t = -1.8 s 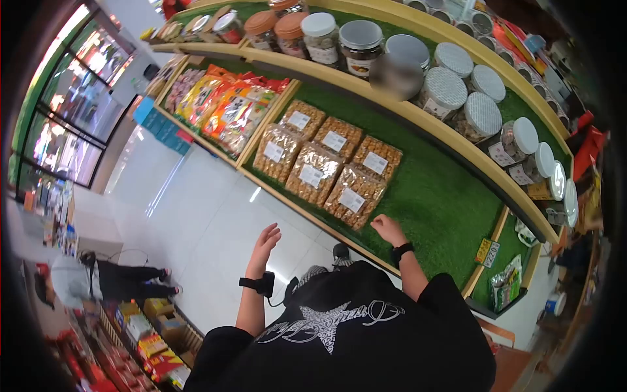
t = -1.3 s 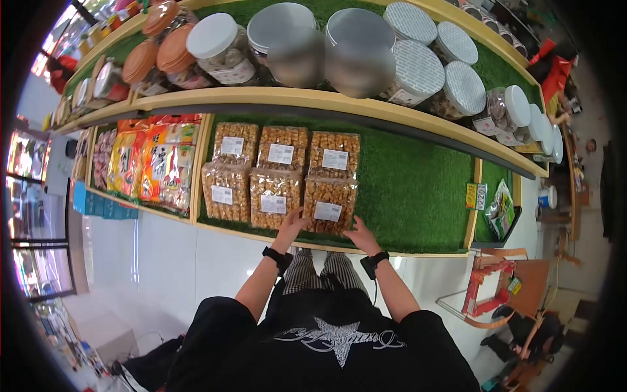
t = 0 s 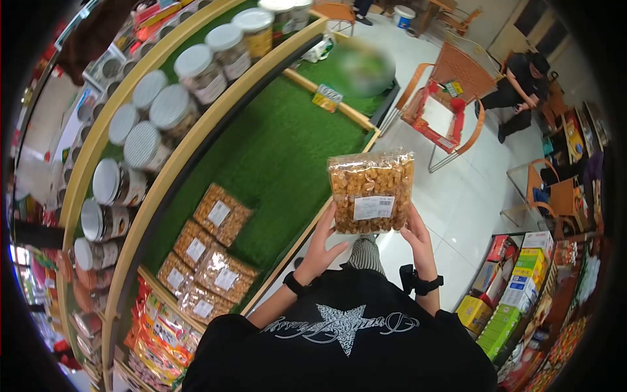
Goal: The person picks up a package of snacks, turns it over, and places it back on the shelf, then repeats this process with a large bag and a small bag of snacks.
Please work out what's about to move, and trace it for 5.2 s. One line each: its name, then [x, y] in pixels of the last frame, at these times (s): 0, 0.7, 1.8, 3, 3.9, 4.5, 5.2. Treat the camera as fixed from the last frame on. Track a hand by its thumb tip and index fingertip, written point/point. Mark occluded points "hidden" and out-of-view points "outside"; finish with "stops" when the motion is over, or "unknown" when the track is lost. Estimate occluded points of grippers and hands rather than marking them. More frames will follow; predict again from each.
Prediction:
clear pack of golden snacks: [371, 193] [460, 135] [386, 66] [314, 74] stops
left hand: [347, 243]/[332, 203] [448, 155]/[435, 129] [390, 77]/[366, 74] [333, 71]/[320, 82] [440, 239]/[427, 245] [421, 283]/[408, 286] [299, 318]/[293, 317]
right hand: [402, 230]/[408, 202] [482, 171]/[485, 152] [416, 75]/[409, 66] [337, 78]/[334, 74] [380, 132]/[377, 133] [358, 192]/[356, 188] [280, 215]/[274, 215]

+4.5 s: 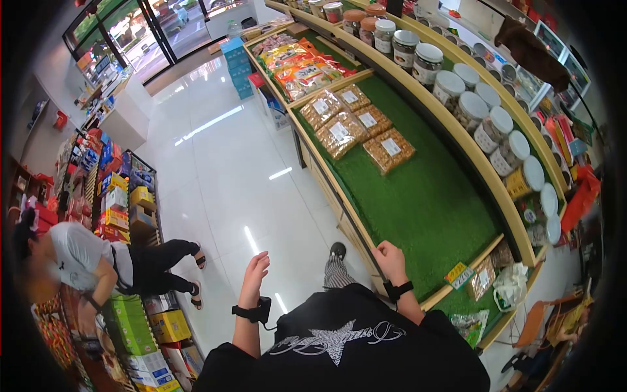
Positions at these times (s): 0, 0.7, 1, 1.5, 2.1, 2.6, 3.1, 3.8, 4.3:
clear pack of golden snacks: [340, 133] [340, 133] [340, 133] [343, 132] [346, 128] [375, 179] [374, 307] [425, 362] [474, 340]
left hand: [265, 259]/[267, 253] [298, 151]/[298, 152] [317, 116]/[317, 118] [330, 126]/[329, 125] [330, 127]/[338, 121] [343, 172]/[370, 161] [354, 271]/[389, 274] [414, 331]/[441, 331] [452, 315]/[470, 309]
right hand: [375, 250]/[379, 252] [381, 180]/[381, 178] [369, 164]/[371, 163] [348, 142]/[354, 147] [343, 143]/[356, 152] [351, 205]/[376, 211] [326, 319]/[348, 337] [374, 366]/[388, 382] [431, 356]/[442, 366]

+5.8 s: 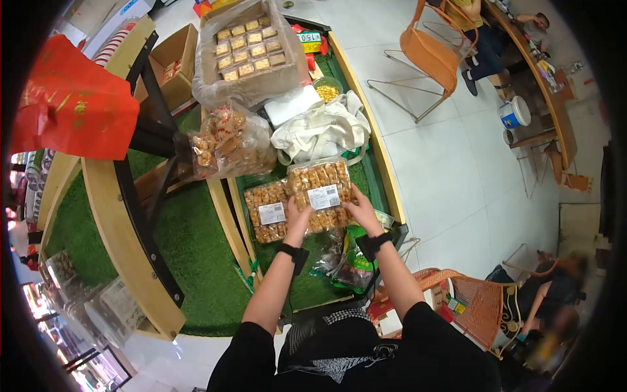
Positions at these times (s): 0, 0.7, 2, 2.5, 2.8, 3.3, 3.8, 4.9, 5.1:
clear pack of golden snacks: [122, 311] [122, 311] [122, 311] [122, 311] [122, 311] [122, 311] [122, 311] [139, 347] [157, 369]
left hand: [313, 209]/[294, 199] [305, 254]/[293, 244] outside outside outside [111, 366]/[112, 360] [101, 333]/[104, 328] [132, 348]/[129, 333] [146, 366]/[145, 353]
right hand: [343, 207]/[352, 187] [334, 218]/[353, 191] [212, 374]/[201, 365] [165, 352]/[158, 343] [150, 342]/[146, 333] [145, 334]/[145, 327] [125, 330]/[126, 324] [152, 361]/[156, 353] [172, 381]/[178, 377]

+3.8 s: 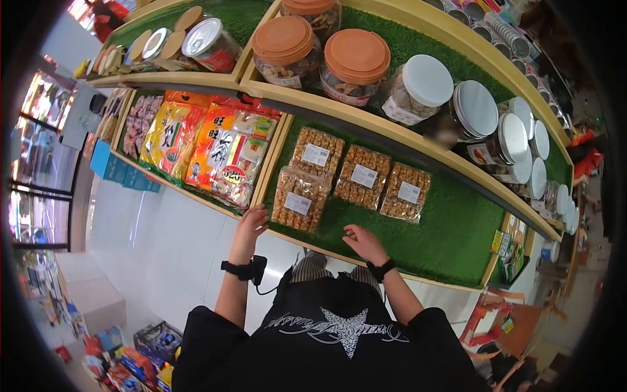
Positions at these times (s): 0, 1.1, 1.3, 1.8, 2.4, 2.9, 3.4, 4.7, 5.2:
clear pack of golden snacks: [299, 200] [406, 274] [432, 308] [450, 362] [490, 349] [513, 316] [522, 285] [505, 254] [505, 254]
left hand: [256, 212]/[263, 206] [381, 273]/[393, 246] [412, 305]/[429, 282] [445, 354]/[460, 340] [488, 337]/[499, 327] [511, 308]/[517, 296] [521, 285]/[514, 275] [475, 306]/[472, 299] [394, 386]/[385, 382]
right hand: [345, 238]/[348, 229] [401, 301]/[415, 288] [416, 332]/[434, 321] [429, 376]/[439, 371] [472, 363]/[477, 362] [501, 333]/[505, 329] [521, 296]/[524, 289] [497, 281]/[498, 273] [460, 309]/[460, 298]

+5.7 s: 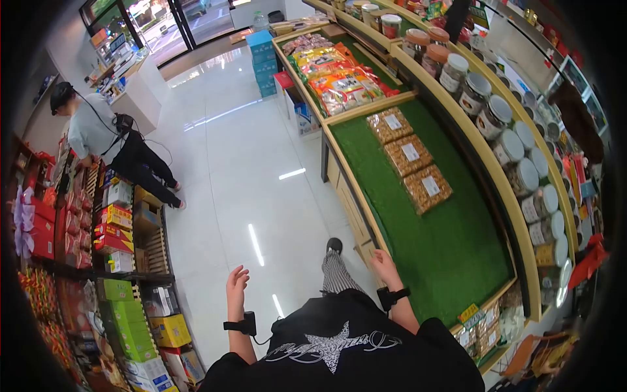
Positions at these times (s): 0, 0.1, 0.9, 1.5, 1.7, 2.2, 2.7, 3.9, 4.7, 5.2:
clear pack of golden snacks: [390, 124] [390, 124] [390, 124] [390, 124] [388, 128] [360, 140] [389, 166] [394, 384] [453, 389] outside
left hand: [244, 276]/[243, 267] [244, 254]/[243, 247] [327, 116]/[328, 113] [374, 108]/[376, 110] [377, 124]/[378, 124] [345, 133]/[349, 133] [366, 150]/[378, 149] [398, 347]/[419, 357] [450, 367]/[466, 366] [454, 385]/[471, 376]
right hand: [371, 258]/[375, 250] [371, 238]/[375, 231] [395, 163]/[399, 165] [388, 137]/[395, 142] [383, 136]/[390, 145] [356, 145]/[363, 155] [370, 180]/[383, 188] [343, 377]/outside outside outside

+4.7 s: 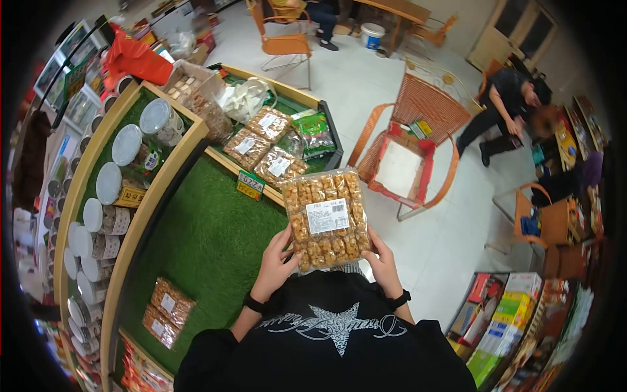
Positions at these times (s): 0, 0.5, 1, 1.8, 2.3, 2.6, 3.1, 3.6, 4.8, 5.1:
clear pack of golden snacks: [326, 219] [331, 175] [268, 166] [249, 137] [242, 144] [240, 138] [243, 145] stops
left hand: [298, 255]/[290, 224] [322, 215]/[303, 190] [267, 205]/[244, 189] [253, 154]/[237, 153] [247, 151]/[235, 157] [249, 158]/[238, 159] [330, 333]/[317, 339] [377, 371]/[369, 380] outside [166, 391]/[163, 387]
right hand: [365, 256]/[368, 227] [378, 191]/[369, 168] [317, 168]/[303, 147] [280, 130]/[273, 128] [266, 142]/[263, 135] [268, 145]/[263, 137] [287, 233]/[282, 234] [274, 329]/[270, 331] [180, 320]/[180, 319] [170, 329]/[169, 326]

